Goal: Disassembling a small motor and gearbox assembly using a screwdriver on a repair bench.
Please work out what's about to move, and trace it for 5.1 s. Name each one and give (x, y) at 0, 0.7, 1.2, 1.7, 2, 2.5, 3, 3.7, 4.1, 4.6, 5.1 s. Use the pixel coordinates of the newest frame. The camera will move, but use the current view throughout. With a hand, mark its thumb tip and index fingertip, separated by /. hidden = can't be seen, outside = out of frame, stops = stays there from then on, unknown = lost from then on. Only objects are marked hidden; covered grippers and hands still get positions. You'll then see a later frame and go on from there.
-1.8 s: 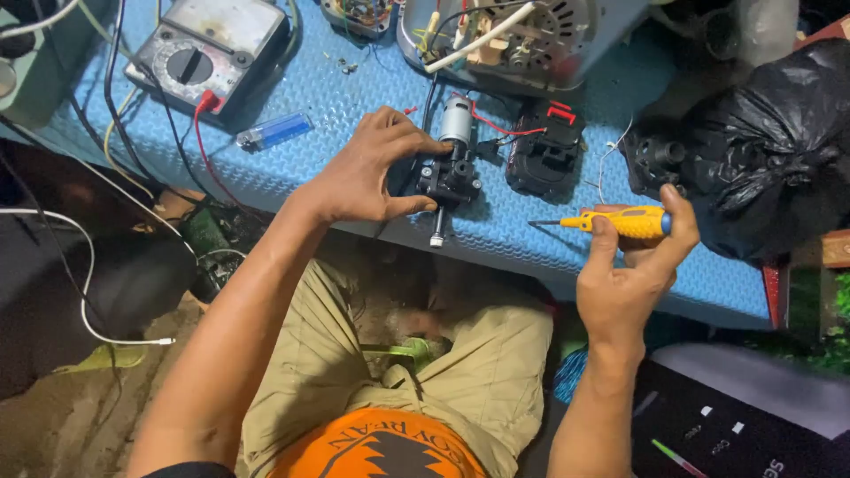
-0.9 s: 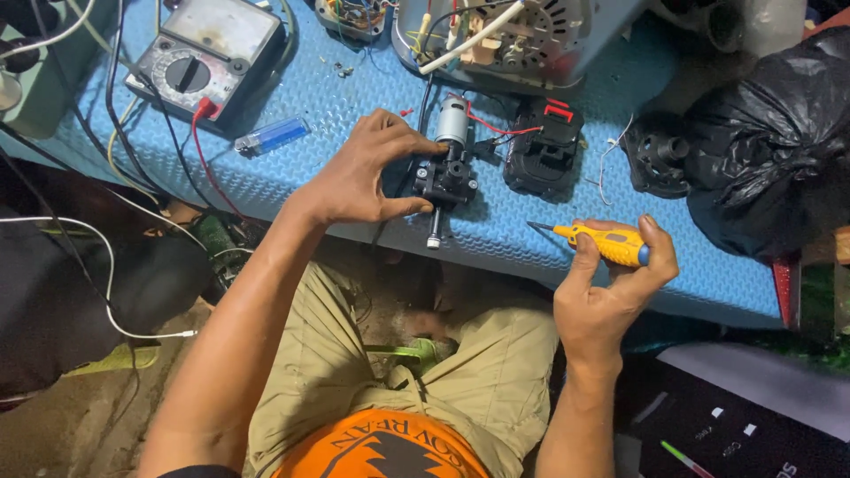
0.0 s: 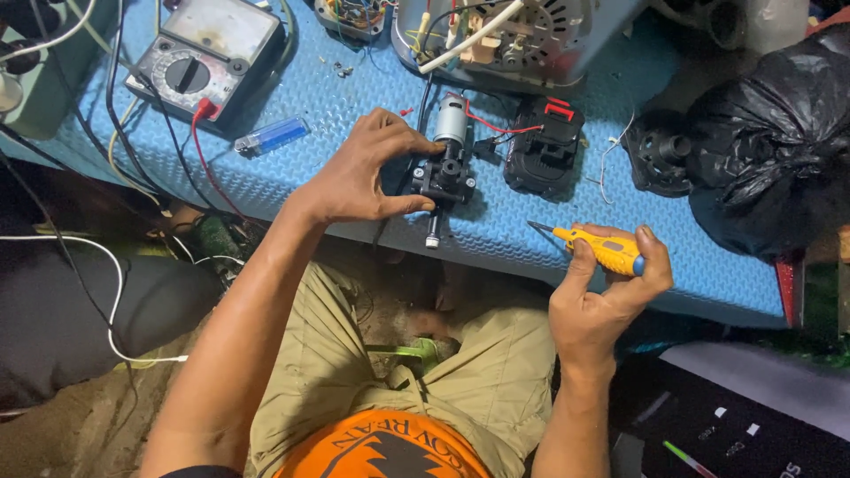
yellow-handled screwdriver: (594, 246) (595, 251) (605, 258) (608, 267) (600, 274) (578, 280) (568, 273) (560, 276) (500, 280) (487, 262) (487, 262)
left hand: (435, 211)/(437, 156) (435, 207)/(436, 155) (436, 207)/(440, 154) (426, 203)/(444, 149) (427, 203)/(443, 148) (441, 238)/(429, 146) (448, 238)/(430, 170) (397, 222)/(421, 158) (414, 207)/(422, 146) (425, 198)/(436, 140) (432, 149)/(445, 142)
right hand: (586, 242)/(644, 231) (584, 245)/(644, 238) (602, 252)/(663, 251) (618, 271)/(653, 274) (604, 278)/(634, 281) (576, 290)/(594, 294) (565, 285)/(586, 284) (556, 287)/(571, 273) (503, 295)/(507, 264) (489, 279)/(495, 245) (490, 277)/(495, 244)

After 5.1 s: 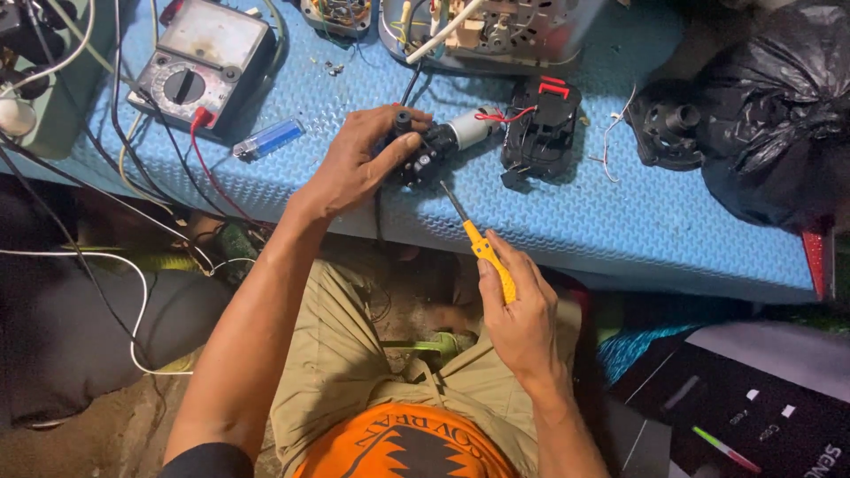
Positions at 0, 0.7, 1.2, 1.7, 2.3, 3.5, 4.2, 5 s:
yellow-handled screwdriver: (482, 248) (474, 241) (473, 239) (469, 234) (475, 234) (474, 234) (472, 240) (473, 241)
right hand: (486, 263)/(490, 230) (476, 254)/(479, 222) (488, 244)/(476, 226) (474, 236)/(467, 216) (477, 231)/(468, 213) (477, 240)/(472, 215) (474, 238)/(465, 217) (478, 235)/(467, 238)

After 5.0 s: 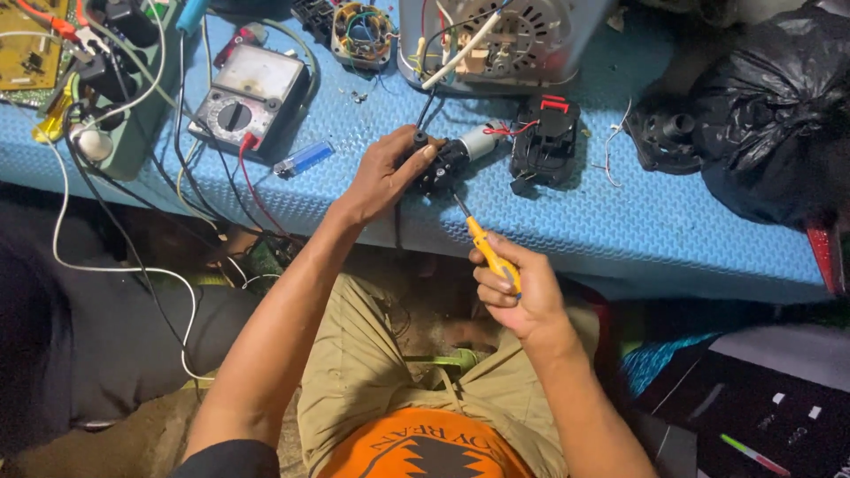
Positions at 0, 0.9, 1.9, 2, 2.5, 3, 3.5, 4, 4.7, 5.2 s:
left hand: (430, 145)/(436, 151) (428, 147)/(434, 151) (422, 152)/(409, 165) (421, 151)/(409, 168) (425, 151)/(411, 167) (428, 153)/(437, 152) (426, 151)/(438, 148) (430, 155)/(440, 148) (427, 155)/(438, 151) (425, 156)/(433, 154)
right hand: (490, 236)/(480, 240) (487, 239)/(480, 240) (473, 250)/(478, 226) (485, 248)/(491, 230) (483, 244)/(481, 236) (490, 244)/(482, 239) (473, 257)/(482, 237) (483, 250)/(486, 239) (495, 247)/(483, 245) (483, 258)/(482, 235)

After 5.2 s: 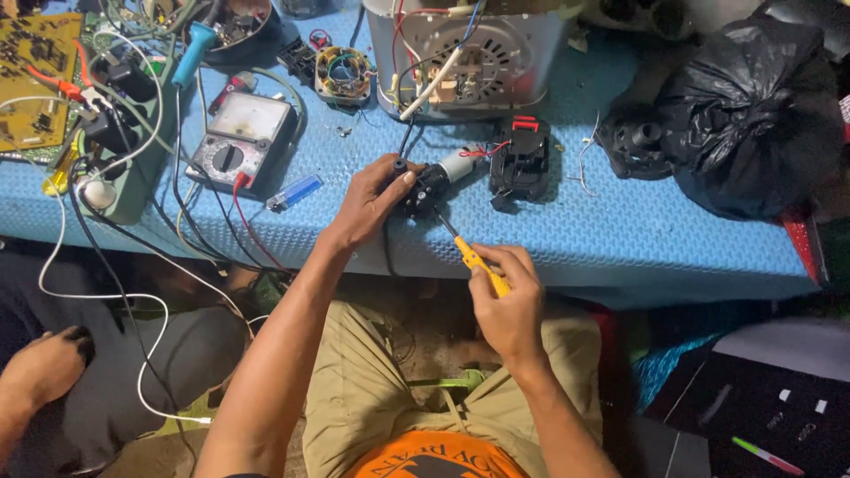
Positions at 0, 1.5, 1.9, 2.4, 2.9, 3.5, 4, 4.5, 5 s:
yellow-handled screwdriver: (474, 260) (479, 256) (492, 256) (441, 227) (445, 210) stops
right hand: (475, 267)/(473, 245) (483, 265)/(484, 255) (506, 262)/(502, 247) (442, 221)/(444, 204) (452, 216)/(444, 199) (443, 222)/(442, 204) stops

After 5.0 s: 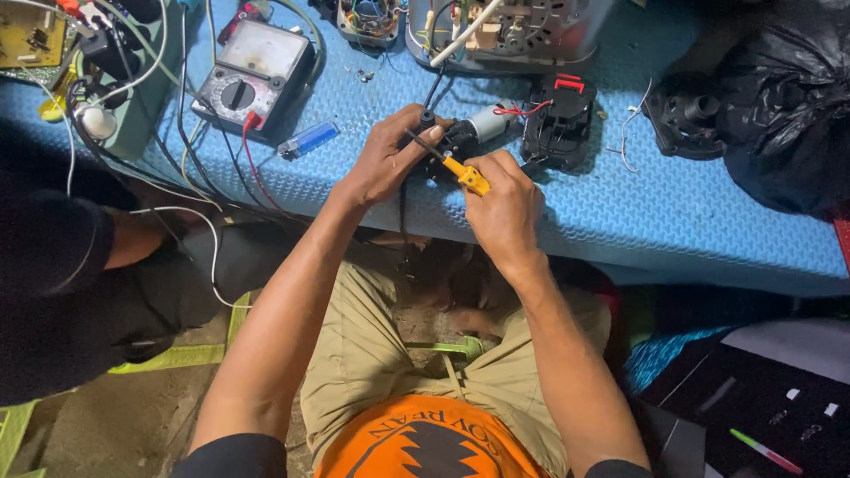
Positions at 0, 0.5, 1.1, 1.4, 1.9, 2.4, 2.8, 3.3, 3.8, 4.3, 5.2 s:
yellow-handled screwdriver: (467, 175) (470, 177) (468, 176) (463, 174) (466, 175) (475, 169) (474, 170) (475, 167) (479, 165) stops

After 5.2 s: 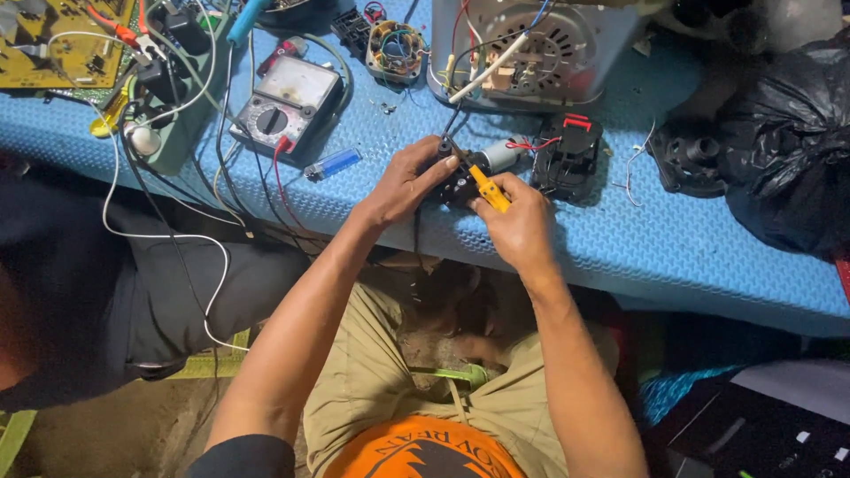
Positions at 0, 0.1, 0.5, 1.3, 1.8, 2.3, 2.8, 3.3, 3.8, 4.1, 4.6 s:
yellow-handled screwdriver: (487, 187) (489, 188) (488, 189) (488, 189) (487, 189) (487, 189) (490, 188) (520, 257) (509, 256) stops
left hand: (454, 160)/(456, 164) (456, 160)/(459, 162) (454, 161)/(454, 165) (454, 161)/(454, 167) (455, 160)/(456, 166) (456, 160)/(457, 166) (454, 160)/(460, 161) (467, 197)/(463, 160) (469, 205)/(466, 156) stops
right hand: (475, 205)/(482, 185) (476, 204)/(483, 184) (476, 205)/(482, 186) (476, 205)/(482, 188) (476, 207)/(483, 187) (477, 206)/(483, 189) (477, 206)/(487, 186) (512, 261)/(523, 236) (504, 263)/(517, 240) (506, 260)/(515, 240) (513, 256)/(516, 239)

